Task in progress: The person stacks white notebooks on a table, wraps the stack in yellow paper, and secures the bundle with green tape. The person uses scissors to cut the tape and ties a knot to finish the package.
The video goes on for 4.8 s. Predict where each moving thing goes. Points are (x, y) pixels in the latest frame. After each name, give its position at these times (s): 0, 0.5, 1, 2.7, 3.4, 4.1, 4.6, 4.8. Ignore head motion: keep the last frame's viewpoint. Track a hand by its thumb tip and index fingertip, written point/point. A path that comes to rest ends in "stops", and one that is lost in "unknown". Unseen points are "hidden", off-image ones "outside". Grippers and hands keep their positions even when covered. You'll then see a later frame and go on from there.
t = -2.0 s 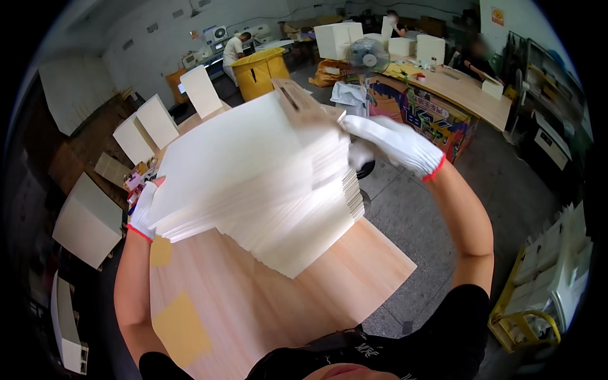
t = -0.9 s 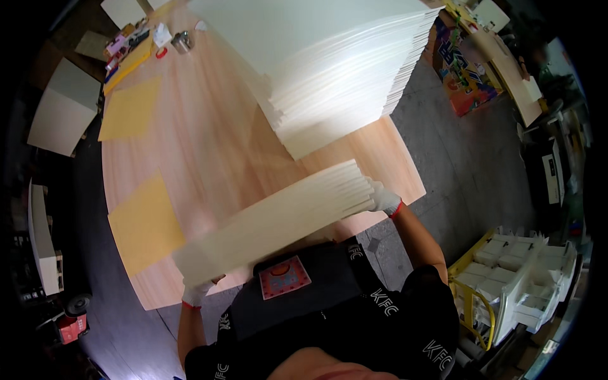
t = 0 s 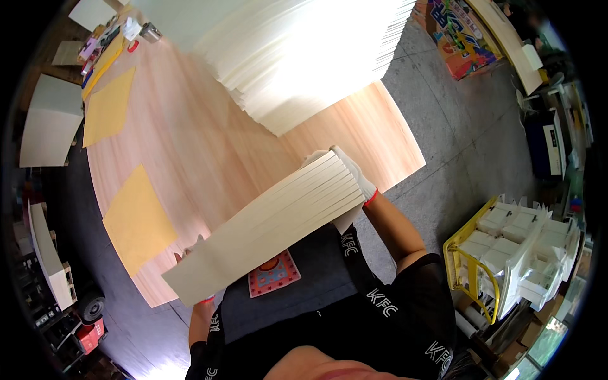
stack of white notebooks: (266, 226) (274, 234) (275, 236) (273, 232) (276, 235) (280, 234) (179, 240) (147, 241)
left hand: (179, 257)/(194, 239) (176, 263)/(190, 263) (177, 265)/(184, 266) (178, 266)/(189, 275) (191, 271)/(197, 258) (206, 264)/(206, 248) (146, 262)/(149, 245) (112, 250)/(122, 242)
right hand: (326, 156)/(312, 163) (337, 146)/(308, 175) (350, 154)/(306, 150) (383, 175)/(354, 168) (339, 206)/(326, 158) (343, 181)/(333, 164) (239, 215)/(244, 193) (175, 205)/(183, 197)

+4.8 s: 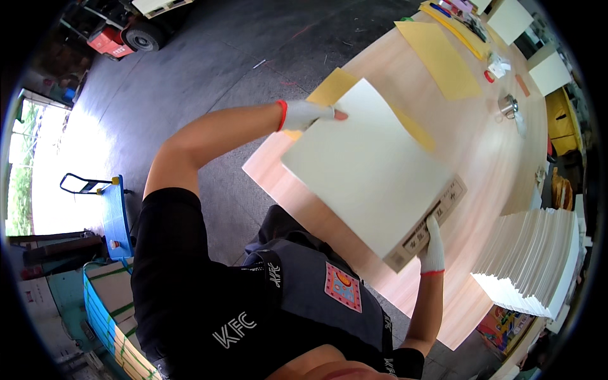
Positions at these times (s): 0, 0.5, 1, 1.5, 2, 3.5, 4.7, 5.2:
stack of white notebooks: (372, 173) (362, 135) (362, 135) (359, 135) (358, 138) (371, 137) (411, 179) (411, 179)
stack of white notebooks: hidden hidden hidden hidden hidden hidden (565, 284) (553, 242)
left hand: (348, 115)/(349, 122) (332, 89)/(332, 100) (310, 88)/(322, 99) (321, 92)/(320, 106) (314, 105)/(317, 103) (308, 88)/(309, 95) (323, 57)/(320, 41) (559, 218)/(546, 213)
right hand: (432, 219)/(425, 211) (424, 170)/(417, 171) (419, 171)/(409, 171) (421, 170)/(412, 169) (417, 182)/(409, 183) (419, 166)/(411, 172) (461, 236)/(463, 207) (562, 303)/(562, 303)

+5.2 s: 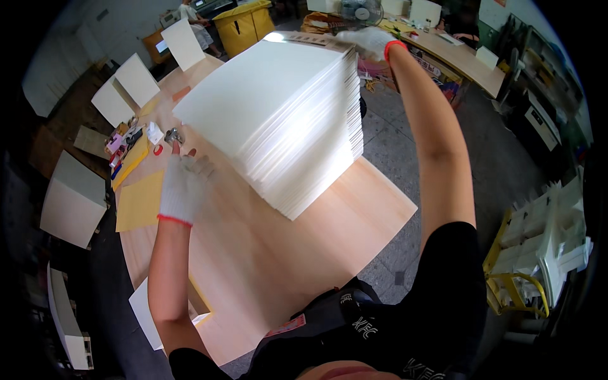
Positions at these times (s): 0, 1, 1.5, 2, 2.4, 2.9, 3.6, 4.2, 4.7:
stack of white notebooks: (266, 90) (252, 113) (273, 229) (296, 278) (287, 300) (271, 309) (253, 321) (260, 322) (273, 320)
left hand: (174, 148)/(194, 149) (178, 131)/(192, 127) (200, 268)/(193, 246) (222, 313)/(215, 302) (266, 369)/(284, 348) (248, 357)/(246, 353) outside/(193, 362) (223, 360)/(204, 346) (186, 356)/(200, 330)
right hand: (336, 38)/(349, 32) (339, 61)/(324, 77) (364, 227)/(357, 191) (352, 296)/(349, 290) (322, 357)/(315, 363) (263, 261)/(265, 245) (322, 272)/(309, 257) (330, 280)/(311, 261) (300, 266)/(290, 257)

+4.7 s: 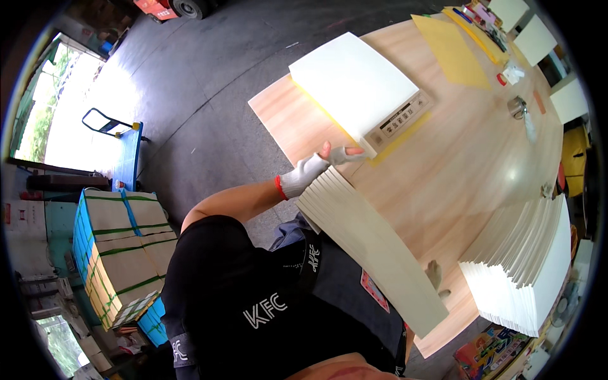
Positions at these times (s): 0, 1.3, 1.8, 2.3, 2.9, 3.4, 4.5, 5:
stack of white notebooks: (374, 247) (382, 249) (382, 249) (380, 250) (378, 253) (386, 242) (386, 151) (380, 80)
left hand: (331, 141)/(364, 156) (312, 210)/(339, 151) (322, 195)/(343, 147) (327, 186)/(350, 140) (319, 188)/(332, 159) (343, 192)/(349, 171) (337, 101)/(353, 89) (359, 29)/(362, 40)
right hand: (418, 271)/(427, 259) (409, 283)/(417, 271) (408, 284)/(415, 272) (405, 286)/(413, 274) (401, 288)/(409, 277) (398, 293)/(405, 282) (433, 243)/(431, 238) (437, 111)/(430, 118)

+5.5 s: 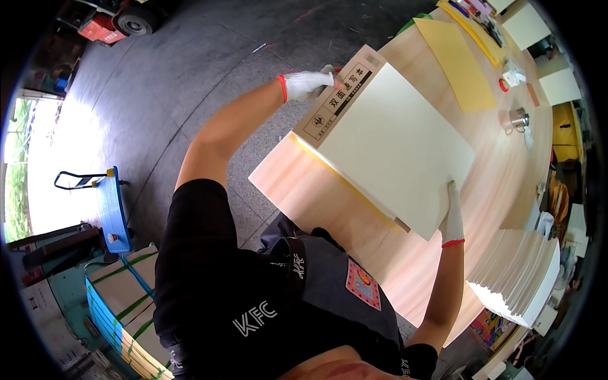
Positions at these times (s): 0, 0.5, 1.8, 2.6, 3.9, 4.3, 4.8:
left hand: (346, 86)/(347, 72) (343, 79)/(343, 73) (330, 79)/(335, 78) (344, 85)/(342, 73) (314, 61)/(320, 68) (314, 59)/(318, 68) (333, 60)/(336, 71)
right hand: (453, 183)/(441, 179) (450, 184)/(440, 179) (447, 183)/(435, 176) (452, 184)/(439, 177) (437, 180)/(428, 185) (456, 172)/(444, 170) (443, 164)/(436, 160)

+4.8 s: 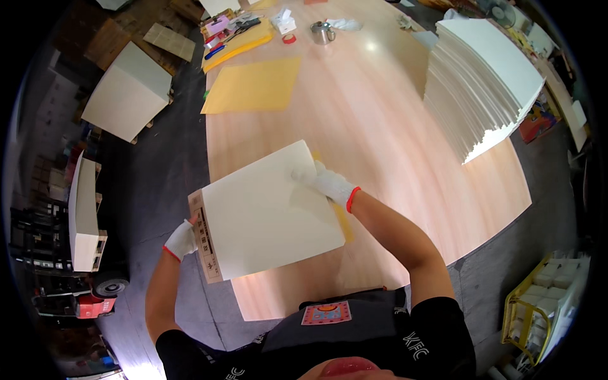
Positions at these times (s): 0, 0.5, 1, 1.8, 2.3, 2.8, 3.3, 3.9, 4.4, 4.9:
stack of white notebooks: (266, 211) (266, 207) (252, 213) stops
stack of white notebooks: hidden (490, 55) (490, 55) (492, 66) (491, 77) (449, 180) (441, 231) (456, 248) (429, 266) (451, 251)
left hand: (195, 214)/(206, 215) (201, 219)/(191, 207) (370, 108)/(363, 100) (466, 58)/(460, 59) (428, 54)/(432, 64) (382, 258)/(365, 224) (360, 284)/(346, 268) (364, 263)/(374, 241) (364, 271)/(374, 250) (362, 273)/(367, 247)
right hand: (293, 177)/(304, 169) (299, 168)/(314, 157) (529, 134)/(514, 111) (526, 60)/(525, 65) (540, 92)/(522, 91) (516, 183)/(505, 147) (498, 208)/(487, 175) (490, 175)/(474, 188) (548, 165)/(517, 164) (487, 175)/(468, 182)

